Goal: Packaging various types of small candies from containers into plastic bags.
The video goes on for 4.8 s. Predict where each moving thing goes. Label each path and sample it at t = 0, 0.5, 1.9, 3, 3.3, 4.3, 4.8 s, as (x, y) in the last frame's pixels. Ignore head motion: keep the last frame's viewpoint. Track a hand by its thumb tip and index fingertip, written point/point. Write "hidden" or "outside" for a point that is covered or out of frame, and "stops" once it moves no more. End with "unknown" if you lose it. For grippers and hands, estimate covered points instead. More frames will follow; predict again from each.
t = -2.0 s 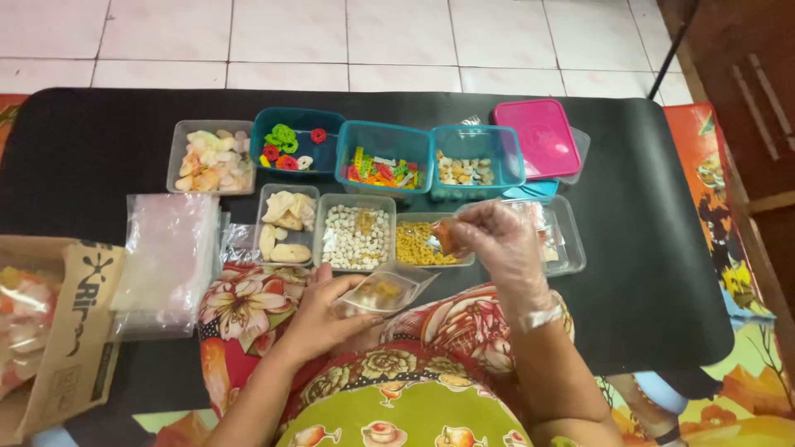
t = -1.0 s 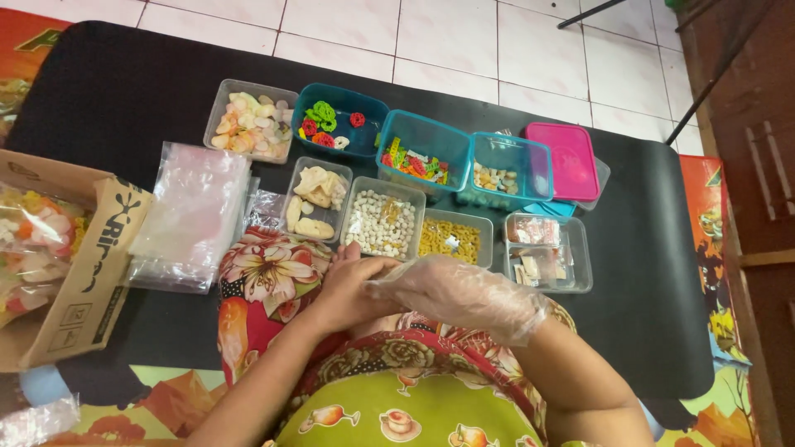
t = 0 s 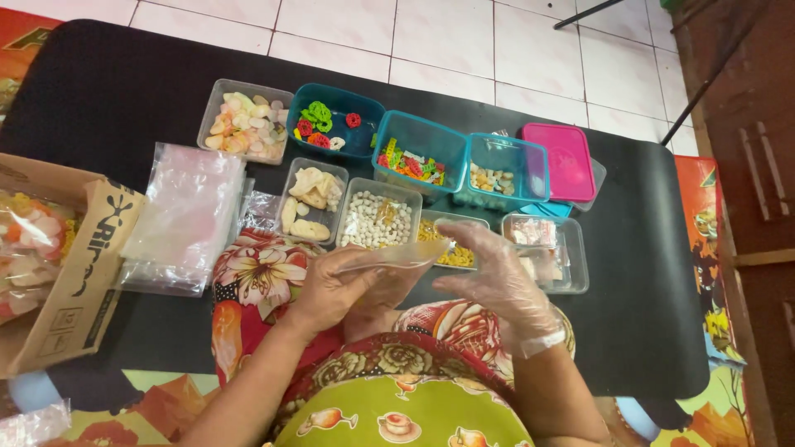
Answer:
clear zip bag of mixed snacks: (393, 271) (384, 277) (395, 283) (396, 273) (401, 267) (403, 277) (406, 280)
left hand: (384, 276)/(388, 265) (377, 270)/(380, 263) (395, 273)/(399, 278) (388, 267)/(403, 258) (388, 267)/(405, 260) (392, 273)/(410, 261) (400, 283)/(411, 261)
right hand: (427, 296)/(432, 228) (405, 268)/(419, 269) (414, 281)/(419, 277) (408, 263)/(412, 245) (416, 257)/(428, 225) (422, 253)/(435, 258) (428, 270)/(437, 273)

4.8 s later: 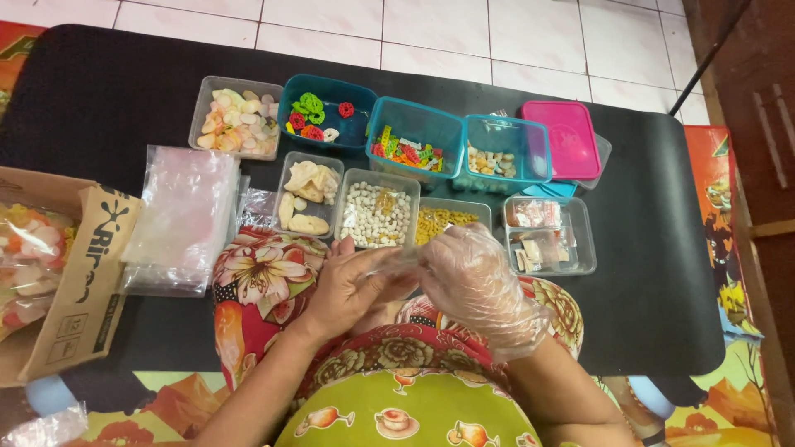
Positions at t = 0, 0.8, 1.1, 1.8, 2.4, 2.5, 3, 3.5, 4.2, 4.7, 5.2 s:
clear zip bag of mixed snacks: (395, 273) (401, 285) (396, 283) (401, 287) (402, 277) (403, 274) (399, 282) (400, 287) stops
left hand: (389, 276)/(401, 253) (411, 299)/(418, 268) (407, 291)/(412, 260) (413, 299)/(420, 268) (388, 272)/(397, 263) (389, 269)/(395, 261) (397, 273)/(395, 264) (401, 273)/(399, 270) (402, 269)/(403, 264) stops
right hand: (417, 262)/(426, 265) (406, 312)/(400, 299) (415, 291)/(410, 287) (416, 313)/(402, 296) (429, 268)/(447, 197) (430, 267)/(444, 201) (415, 272)/(417, 261) (421, 269)/(428, 268) (418, 266)/(418, 268) (414, 271)/(413, 264) (414, 268)/(412, 262)

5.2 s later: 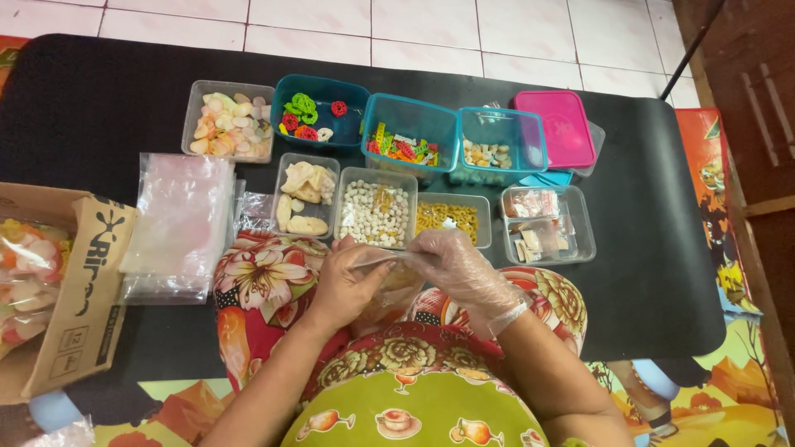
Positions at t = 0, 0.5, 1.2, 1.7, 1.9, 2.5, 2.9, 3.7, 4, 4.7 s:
left hand: (394, 264)/(393, 260) (395, 265)/(395, 261) (392, 265)/(391, 262) (394, 267)/(392, 262) (394, 268)/(395, 263) (394, 265)/(394, 264) (395, 266)/(392, 265) (396, 267)/(393, 269) stops
right hand: (407, 264)/(404, 259) (411, 262)/(409, 263) (409, 264)/(407, 264) (411, 268)/(408, 262) (408, 268)/(407, 266) (407, 266)/(411, 270) (417, 262)/(414, 257) (407, 269)/(411, 269) stops

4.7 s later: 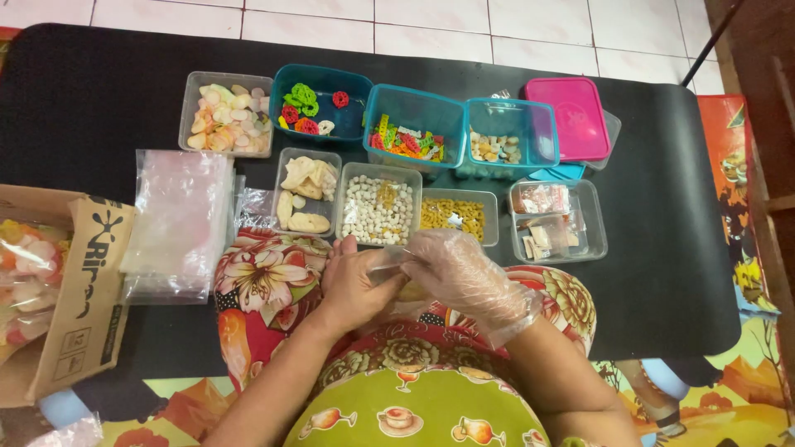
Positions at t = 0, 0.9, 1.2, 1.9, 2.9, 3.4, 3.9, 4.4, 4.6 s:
clear zip bag of mixed snacks: (402, 283) (403, 280) (401, 283) (394, 274) (336, 235) (355, 223) (352, 259) (353, 236) (352, 241)
left hand: (407, 270)/(400, 267) (404, 267)/(400, 266) (400, 268)/(390, 270) (387, 256)/(350, 208) (305, 250)/(331, 219) (323, 241)/(365, 218) (297, 218)/(354, 228) (306, 231)/(328, 227) (326, 237)/(329, 235)
right hand: (407, 267)/(415, 267) (424, 273)/(428, 272) (425, 267)/(437, 275) (435, 263)/(437, 273) (386, 265)/(392, 213) (325, 314)/(336, 238) (401, 258)/(387, 273) (392, 261)/(377, 261) (384, 267)/(378, 287)

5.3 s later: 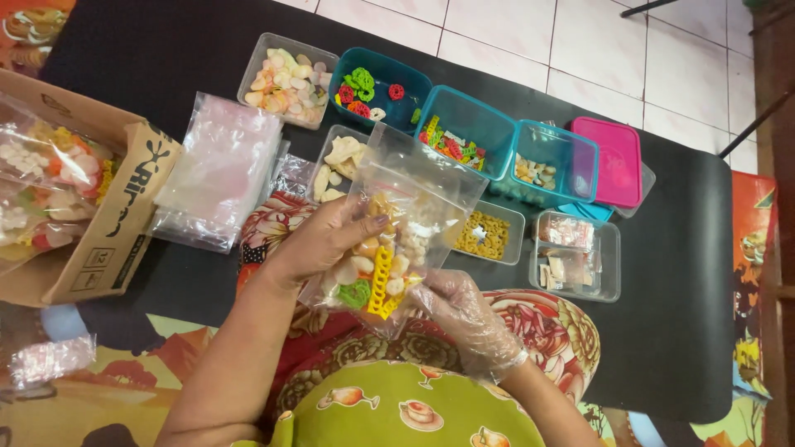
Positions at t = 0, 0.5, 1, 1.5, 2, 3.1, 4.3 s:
clear zip bag of mixed snacks: (393, 233) (395, 235) (396, 242) (396, 246) (396, 248) (402, 251) (420, 234)
left hand: (379, 217)/(382, 217) (382, 222)/(389, 225) (385, 223)/(388, 228) (389, 232)/(395, 238) (388, 233)/(398, 235) (388, 283)/(399, 240) (388, 227)/(405, 226)
right hand: (408, 290)/(394, 297) (404, 296)/(394, 307) (407, 304)/(400, 315) (403, 308)/(399, 316) (405, 307)/(401, 326) (401, 309)/(397, 323) (439, 275)/(429, 297)

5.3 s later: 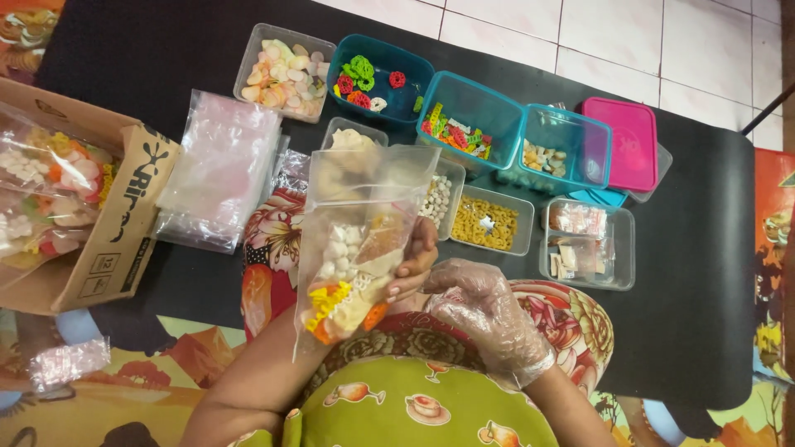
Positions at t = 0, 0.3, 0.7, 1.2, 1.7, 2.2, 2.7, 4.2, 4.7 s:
clear zip bag of mixed snacks: (360, 243) (365, 246) (367, 246) (369, 246) (397, 221) (409, 219) (412, 225) (404, 228) (404, 231)
left hand: (346, 225)/(422, 229) (343, 225)/(423, 231) (343, 227)/(427, 236) (348, 241)/(410, 250) (361, 193)/(389, 201) (368, 188)/(376, 207) (376, 194)/(376, 212) (372, 203)/(376, 207) (377, 207)/(381, 211)
right hand: (436, 310)/(427, 300) (436, 316)/(433, 304) (439, 317)/(436, 310) (432, 317)/(428, 298) (460, 274)/(423, 265) (421, 267)/(418, 262) (416, 268)/(427, 263) (420, 275)/(422, 263) (418, 276)/(422, 264)

